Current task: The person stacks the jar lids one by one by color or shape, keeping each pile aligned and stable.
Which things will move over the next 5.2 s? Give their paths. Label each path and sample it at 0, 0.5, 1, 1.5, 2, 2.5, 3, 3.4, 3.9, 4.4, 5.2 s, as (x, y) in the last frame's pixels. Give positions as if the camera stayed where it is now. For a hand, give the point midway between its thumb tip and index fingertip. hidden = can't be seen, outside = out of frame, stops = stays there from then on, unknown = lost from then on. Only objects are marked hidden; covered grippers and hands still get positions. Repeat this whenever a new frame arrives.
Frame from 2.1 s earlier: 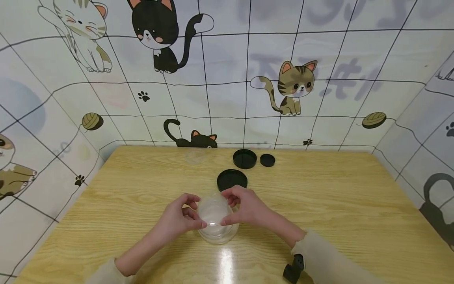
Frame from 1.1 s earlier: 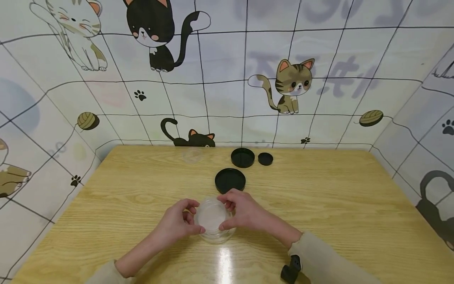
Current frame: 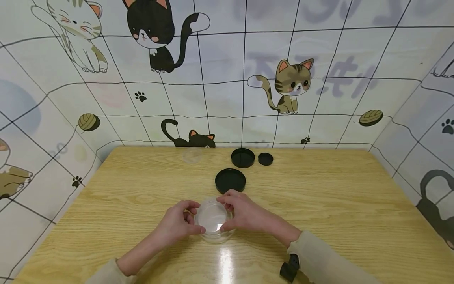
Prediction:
left hand: (205, 219) (205, 207) (204, 180) (196, 160) (185, 156) (182, 154) (188, 155) (188, 156) (190, 159) stops
right hand: (220, 214) (232, 198) (233, 177) (216, 161) (206, 159) (206, 157) (204, 154) (205, 153) (205, 156) stops

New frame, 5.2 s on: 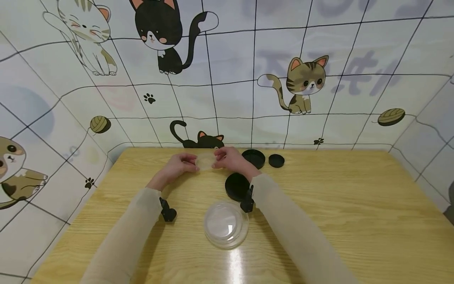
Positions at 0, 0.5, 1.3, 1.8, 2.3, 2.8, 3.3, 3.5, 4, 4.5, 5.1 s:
small clear plastic lid: (206, 161) (210, 166) (218, 188) (221, 207) (221, 218) (220, 222) stops
left hand: (201, 164) (204, 168) (210, 189) (213, 206) (213, 217) (213, 221) (213, 221) (214, 221) (212, 210) (215, 183) (218, 181)
right hand: (216, 160) (222, 165) (233, 188) (236, 206) (236, 217) (234, 220) (234, 220) (234, 221) (242, 210) (260, 188) (260, 186)

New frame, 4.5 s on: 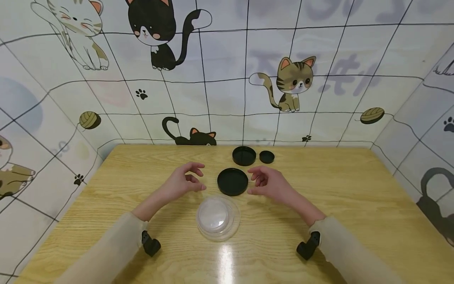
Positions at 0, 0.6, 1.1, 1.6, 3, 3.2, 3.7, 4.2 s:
large black lid: (233, 181) (233, 181) (233, 181) (234, 182) (250, 185) (260, 192) (277, 207) (285, 216)
left hand: (207, 178) (210, 177) (218, 177) (224, 179) (238, 185) (246, 193) (264, 208) (274, 219)
right hand: (251, 182) (251, 180) (249, 180) (247, 182) (265, 186) (274, 193) (291, 207) (300, 215)

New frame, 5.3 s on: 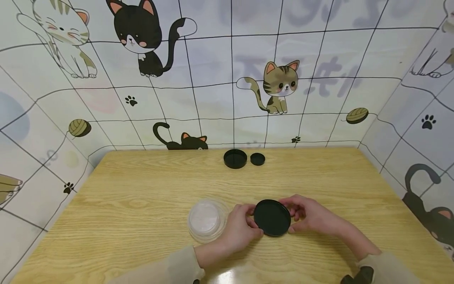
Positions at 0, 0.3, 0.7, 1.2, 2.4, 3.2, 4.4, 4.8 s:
medium black lid: (235, 159) (235, 159) (235, 159) (235, 159) (235, 159) (229, 164) (228, 170) (228, 170)
left hand: (263, 221) (262, 220) (259, 204) (235, 152) (223, 153) (222, 164) (223, 171) (222, 170)
right hand: (286, 215) (287, 215) (285, 200) (263, 174) (247, 157) (242, 164) (239, 171) (239, 170)

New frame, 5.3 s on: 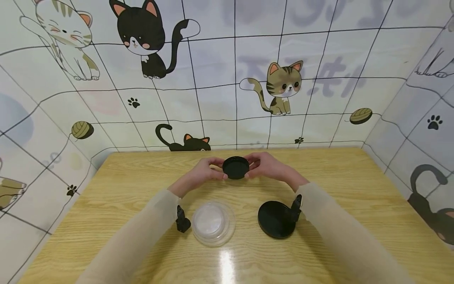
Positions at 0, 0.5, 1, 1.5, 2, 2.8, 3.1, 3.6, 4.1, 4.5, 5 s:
medium black lid: (236, 167) (245, 172) (261, 189) (270, 208) (275, 214) (276, 217) stops
left hand: (229, 169) (238, 173) (252, 192) (262, 210) (267, 217) (269, 221) (268, 222) (266, 198) (261, 151) (256, 149) (257, 155)
right hand: (247, 167) (259, 172) (275, 190) (283, 208) (289, 215) (289, 218) (288, 218) (293, 202) (282, 168) (276, 158) (273, 158)

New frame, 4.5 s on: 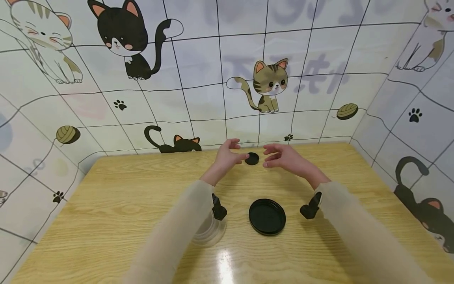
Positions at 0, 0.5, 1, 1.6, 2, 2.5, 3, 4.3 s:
small black lid: (253, 159) (253, 159) (253, 159) (252, 162) (251, 162) (252, 162) (260, 162) (259, 208)
left hand: (246, 147) (247, 153) (248, 157) (252, 162) (252, 163) (253, 162) (261, 163) (262, 209)
right hand: (265, 156) (263, 156) (260, 159) (259, 162) (259, 163) (261, 162) (270, 162) (272, 208)

